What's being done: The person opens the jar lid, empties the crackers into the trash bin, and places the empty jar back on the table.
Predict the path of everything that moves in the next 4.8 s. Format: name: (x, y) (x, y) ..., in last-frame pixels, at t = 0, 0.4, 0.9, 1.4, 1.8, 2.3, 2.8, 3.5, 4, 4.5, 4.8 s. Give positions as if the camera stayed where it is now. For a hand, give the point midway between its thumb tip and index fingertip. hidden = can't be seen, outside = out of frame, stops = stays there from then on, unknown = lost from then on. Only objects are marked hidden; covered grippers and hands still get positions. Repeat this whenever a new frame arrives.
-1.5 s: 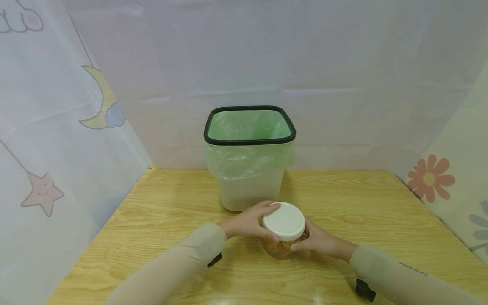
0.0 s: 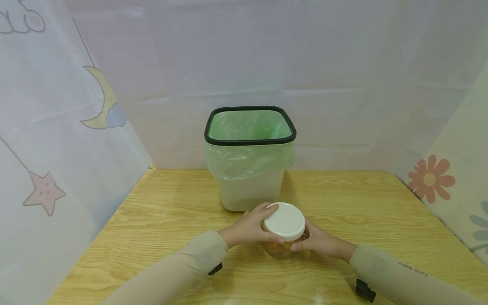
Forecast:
white round jar lid: (284, 221) (284, 221) (284, 222) (283, 221) (284, 221) (283, 221) (282, 216) (270, 215) (262, 215) (251, 216) (245, 217)
left hand: (286, 223) (286, 223) (284, 221) (283, 222) (283, 221) (282, 220) (279, 215) (267, 215) (259, 215) (249, 217) (243, 218)

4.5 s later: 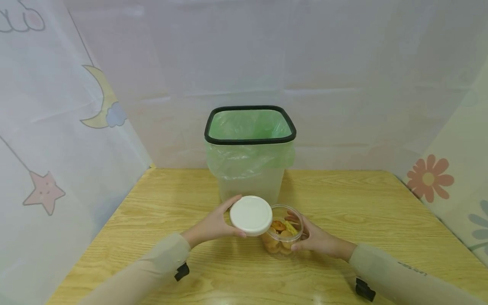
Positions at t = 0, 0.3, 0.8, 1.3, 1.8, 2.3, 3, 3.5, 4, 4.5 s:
white round jar lid: (251, 215) (245, 216) (240, 218) (234, 219) (231, 225) (229, 228) (227, 230) (226, 232) (224, 234) (222, 236)
left hand: (249, 216) (243, 217) (239, 219) (233, 220) (229, 226) (229, 229) (226, 230) (225, 232) (224, 233) (220, 236)

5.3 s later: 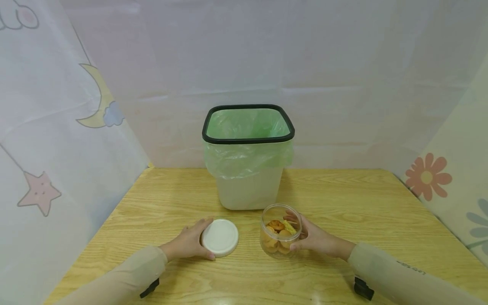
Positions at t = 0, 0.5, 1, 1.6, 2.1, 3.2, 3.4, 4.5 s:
clear plastic cracker jar: (281, 230) (281, 231) (280, 230) (282, 230) (284, 231) (282, 229) (285, 226) (293, 215)
right hand: (293, 226) (295, 226) (290, 225) (292, 225) (294, 225) (292, 224) (294, 219) (304, 209)

